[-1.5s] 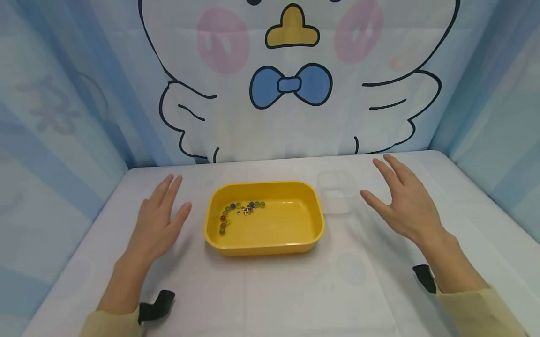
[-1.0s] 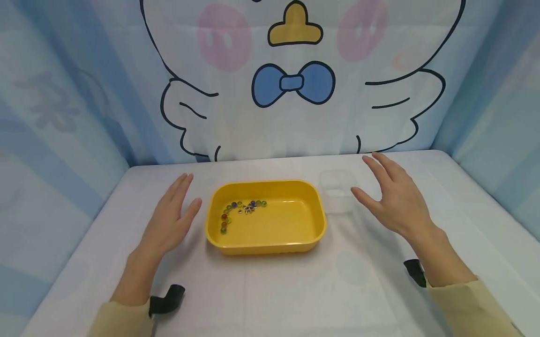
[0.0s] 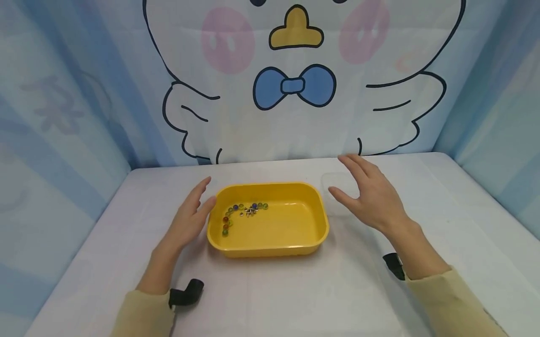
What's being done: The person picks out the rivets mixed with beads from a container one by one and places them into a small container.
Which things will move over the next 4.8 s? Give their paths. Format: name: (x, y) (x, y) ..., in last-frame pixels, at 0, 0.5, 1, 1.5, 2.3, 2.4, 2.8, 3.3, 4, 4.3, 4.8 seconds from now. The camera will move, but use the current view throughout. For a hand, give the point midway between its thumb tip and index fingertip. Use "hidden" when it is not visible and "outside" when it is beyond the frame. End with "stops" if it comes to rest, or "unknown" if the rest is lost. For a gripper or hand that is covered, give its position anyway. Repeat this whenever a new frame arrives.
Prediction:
left hand: (215, 186) (220, 186) (223, 193) (224, 197) stops

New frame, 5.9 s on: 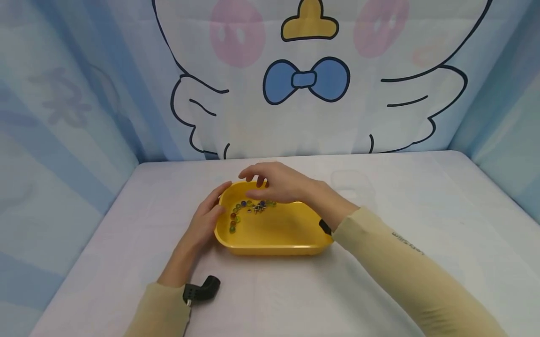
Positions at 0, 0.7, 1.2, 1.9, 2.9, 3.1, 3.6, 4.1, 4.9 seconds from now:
right hand: (246, 187) (250, 201) (250, 207) (251, 211) (248, 217) stops

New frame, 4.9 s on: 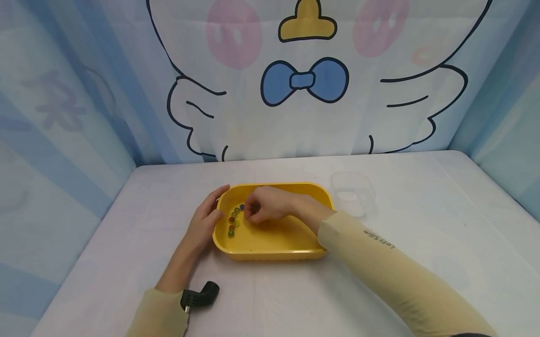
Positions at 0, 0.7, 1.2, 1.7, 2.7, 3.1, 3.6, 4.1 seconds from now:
small silver rivet: hidden (244, 216) (244, 209) (248, 192) (280, 181) (291, 176) (308, 175) (329, 170)
right hand: (251, 220) (250, 217) (250, 209) (253, 194) (285, 183) (295, 177) (312, 177) (333, 172)

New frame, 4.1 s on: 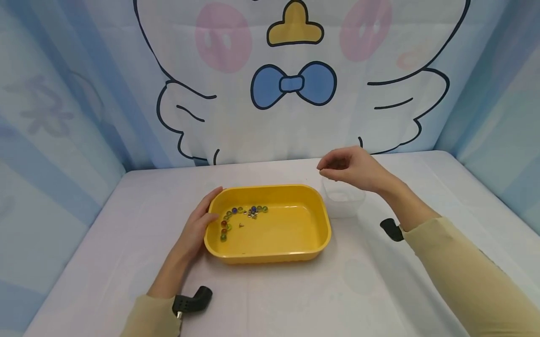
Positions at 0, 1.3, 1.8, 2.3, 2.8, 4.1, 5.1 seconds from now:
small silver rivet: (319, 171) (334, 181) hidden hidden hidden hidden hidden
right hand: (323, 173) (336, 182) (336, 180) (333, 176) (322, 174) (285, 164) (252, 172)

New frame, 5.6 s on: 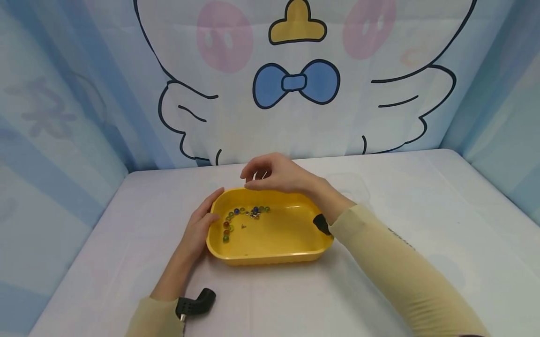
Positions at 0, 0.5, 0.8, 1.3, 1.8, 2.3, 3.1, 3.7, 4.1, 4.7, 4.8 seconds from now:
small silver rivet: (244, 227) (244, 227) (244, 227) (244, 227) (244, 227) (244, 227) hidden hidden (244, 223) (242, 213) (242, 209)
right hand: (246, 183) (242, 197) (242, 203) (243, 209) (243, 214) (243, 223) (246, 231) (249, 227) (247, 223) (246, 212) (246, 209)

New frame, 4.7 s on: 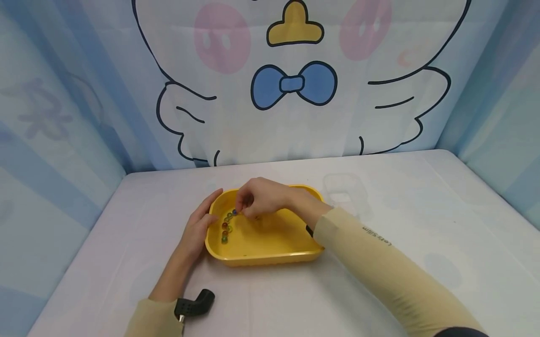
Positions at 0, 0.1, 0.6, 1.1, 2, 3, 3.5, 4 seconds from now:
small silver rivet: (240, 213) (241, 210) (246, 195) (257, 183) (281, 172) (315, 172) (325, 173) (330, 178)
right hand: (245, 212) (245, 209) (249, 196) (261, 184) (285, 175) (318, 173) (328, 174) (333, 179)

